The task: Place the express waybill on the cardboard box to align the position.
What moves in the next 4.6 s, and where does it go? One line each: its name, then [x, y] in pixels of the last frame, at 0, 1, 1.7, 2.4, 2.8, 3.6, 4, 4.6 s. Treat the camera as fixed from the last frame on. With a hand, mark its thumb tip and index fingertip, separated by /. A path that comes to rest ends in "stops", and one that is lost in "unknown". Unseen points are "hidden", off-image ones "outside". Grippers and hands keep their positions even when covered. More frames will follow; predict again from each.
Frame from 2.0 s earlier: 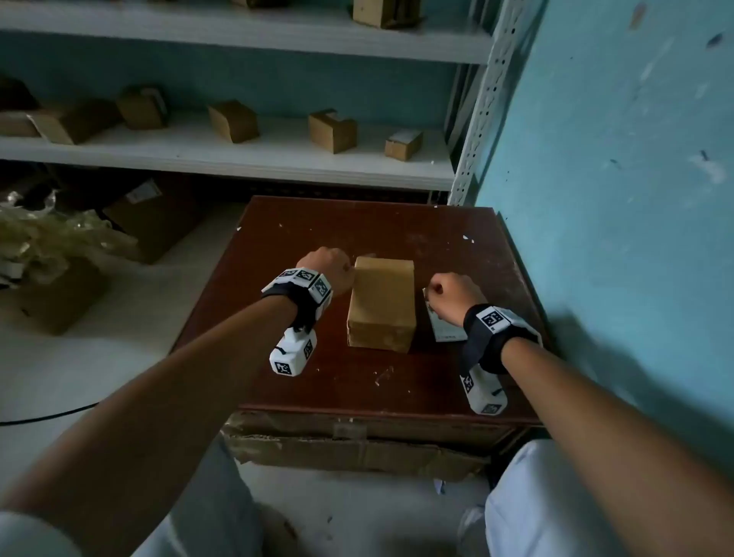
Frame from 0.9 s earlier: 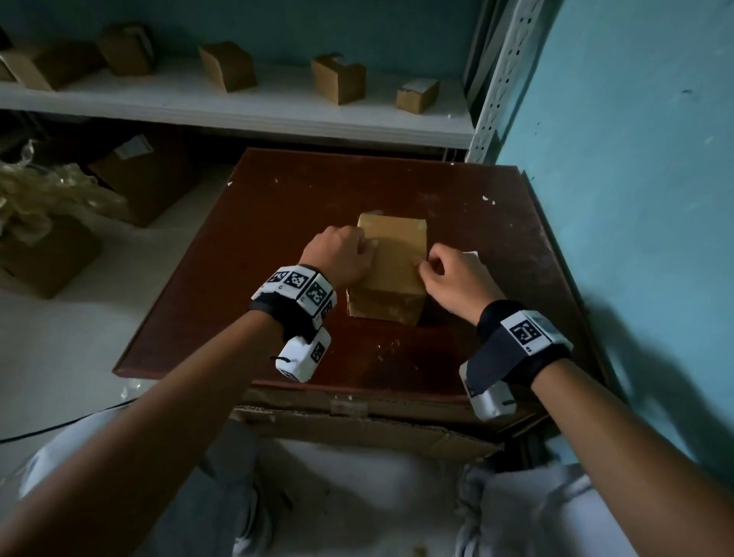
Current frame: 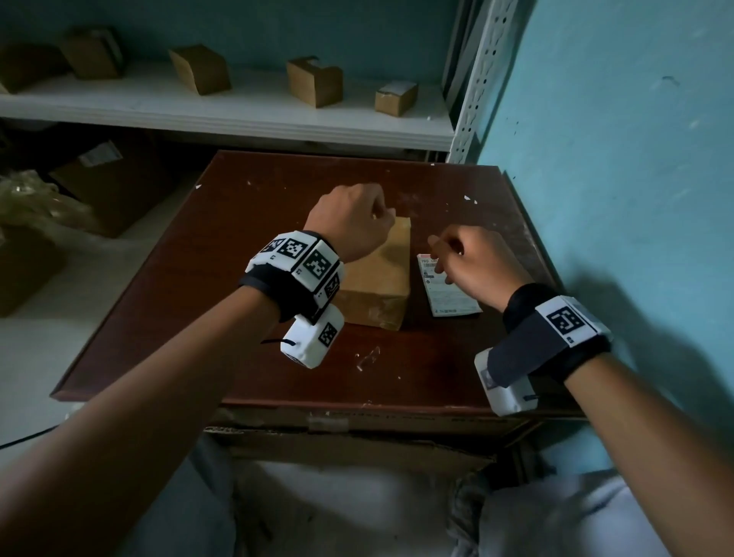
white printed express waybill: [446, 287] [446, 287] [456, 284] [454, 285] [455, 286] [471, 276] [487, 244] [416, 212]
left hand: [394, 205]/[381, 214] [459, 230]/[459, 203] [447, 262]/[436, 250] [438, 267]/[444, 263] [438, 266]/[445, 261] [447, 255]/[454, 252] [449, 231]/[465, 229] [389, 202]/[394, 190]
right hand: [428, 235]/[433, 257] [470, 241]/[475, 252] [485, 260]/[483, 255] [485, 263]/[476, 264] [490, 260]/[478, 262] [498, 254]/[488, 254] [523, 221]/[515, 223] [447, 197]/[439, 188]

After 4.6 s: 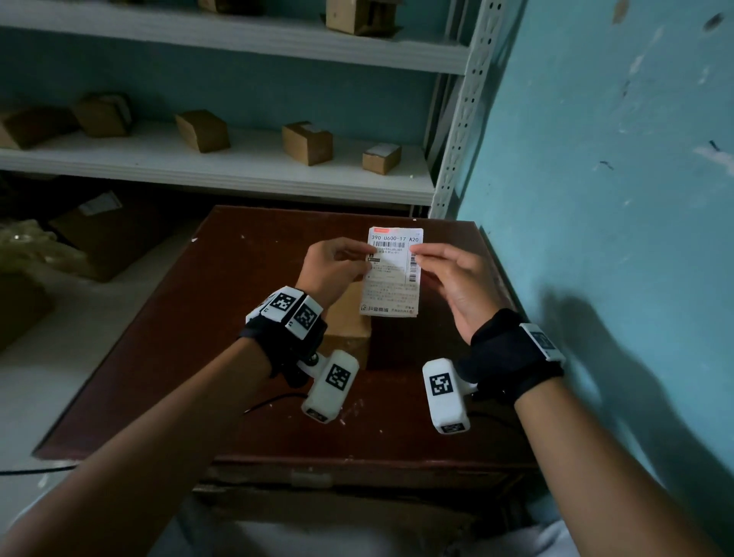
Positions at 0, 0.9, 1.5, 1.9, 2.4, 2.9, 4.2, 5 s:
white printed express waybill: [392, 272] [334, 284] [333, 293] [335, 293] [350, 300] [362, 315] [359, 318] [369, 295]
brown taped cardboard box: [347, 322] [347, 322] [347, 322] [327, 319] [341, 329] [354, 345] stops
left hand: [367, 264]/[372, 253] [314, 275]/[317, 262] [316, 280]/[316, 266] [315, 279]/[310, 264] [332, 296]/[323, 273] [341, 306]/[327, 284] [345, 296]/[339, 285] [347, 275]/[337, 262]
right hand: [419, 260]/[412, 252] [354, 277]/[354, 263] [352, 291]/[354, 265] [355, 280]/[374, 260] [366, 295]/[385, 270] [379, 309]/[393, 281] [385, 288]/[386, 290] [399, 261]/[409, 254]

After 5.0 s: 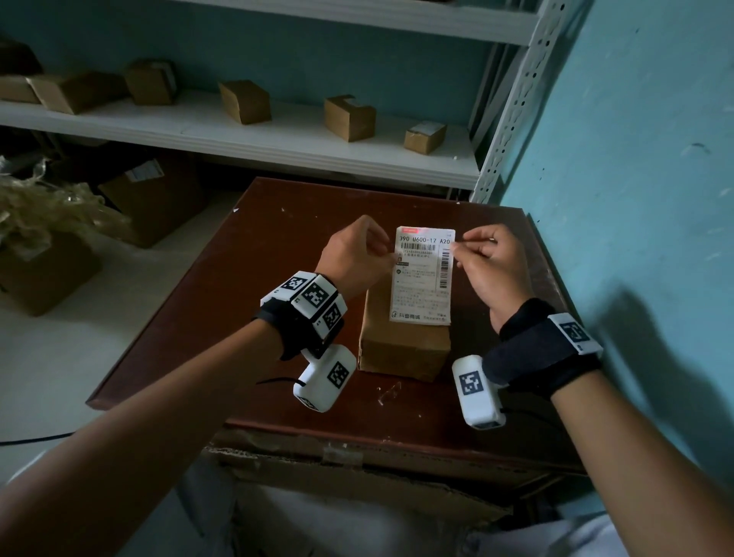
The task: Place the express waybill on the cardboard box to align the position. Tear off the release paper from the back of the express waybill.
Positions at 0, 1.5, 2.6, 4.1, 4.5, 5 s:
white printed express waybill: [422, 276] [423, 243] [447, 287] [426, 308] stops
left hand: [399, 254]/[388, 239] [434, 222]/[432, 222] [437, 235]/[441, 236] [412, 264]/[408, 265] [406, 259]/[408, 266] [403, 258]/[408, 267]
right hand: [454, 243]/[466, 236] [433, 223]/[439, 225] [439, 221]/[441, 233] [419, 253]/[416, 275] stops

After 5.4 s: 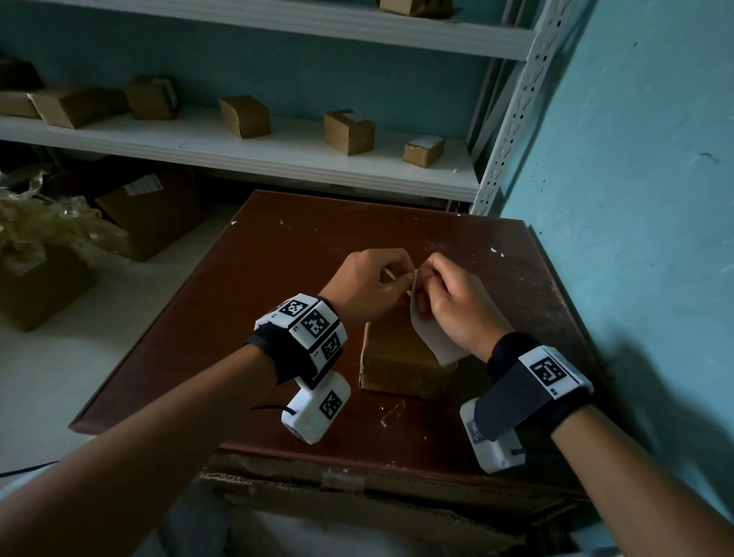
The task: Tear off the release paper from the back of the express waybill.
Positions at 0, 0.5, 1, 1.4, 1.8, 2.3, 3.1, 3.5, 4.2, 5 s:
left hand: [409, 275]/[415, 280] [409, 275]/[412, 279] [411, 274]/[412, 277] [412, 275]/[413, 277] [412, 278]/[414, 276] [413, 277]/[417, 277] [415, 270]/[413, 272] [413, 270]/[415, 271] [409, 263]/[409, 264] [416, 268]/[418, 267]

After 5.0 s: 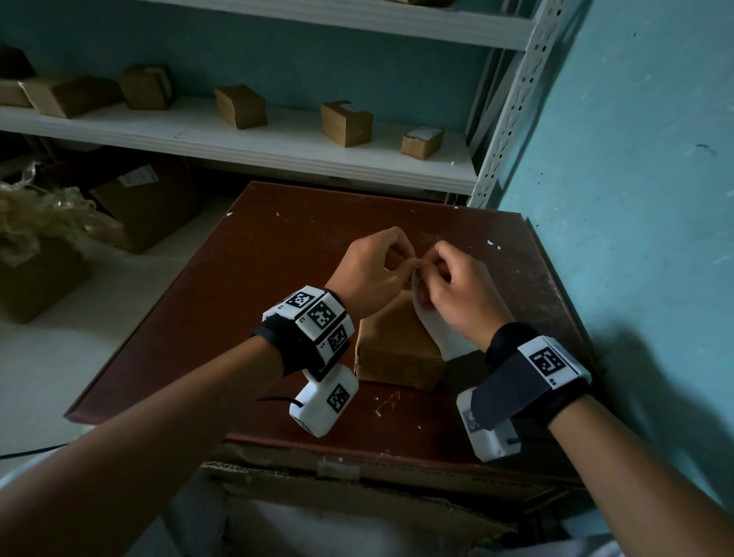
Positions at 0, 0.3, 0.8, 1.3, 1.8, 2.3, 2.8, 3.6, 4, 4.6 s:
white printed express waybill: [435, 317] [433, 318] [432, 314] [425, 255] [426, 251] [426, 247] [428, 248] [426, 247] [427, 244] [434, 243]
right hand: [422, 260]/[421, 275] [420, 262]/[419, 274] [418, 262]/[421, 270] [422, 260]/[424, 261] [417, 264]/[421, 264] [422, 263]/[427, 264] [428, 263]/[431, 262] [432, 261]/[435, 260] [434, 257]/[436, 256] [429, 253]/[436, 241]

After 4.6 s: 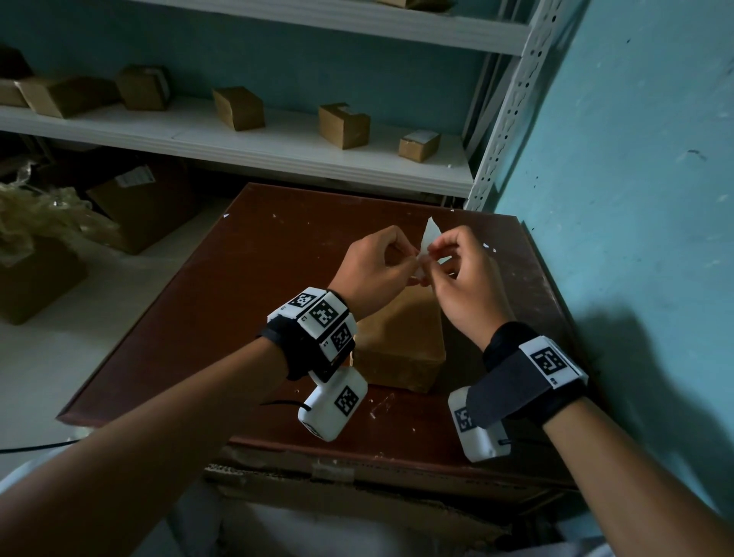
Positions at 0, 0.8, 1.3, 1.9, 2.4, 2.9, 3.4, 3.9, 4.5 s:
white printed express waybill: [429, 246] [422, 249] [423, 246] [422, 245] [420, 246] [408, 258] [415, 272] [414, 277] [417, 278]
left hand: [414, 254]/[415, 256] [410, 250]/[409, 250] [408, 247]/[408, 249] [405, 244]/[405, 247] [402, 244]/[402, 247] [402, 236]/[404, 252] [410, 248]/[411, 256] [411, 249]/[412, 257] [415, 248]/[417, 258]
right hand: [424, 256]/[431, 244] [425, 255]/[423, 256] [429, 253]/[427, 253] [433, 250]/[430, 250] [435, 250]/[431, 250] [418, 256]/[421, 257] [420, 253]/[422, 251] [420, 255]/[420, 257] [420, 252]/[423, 259]

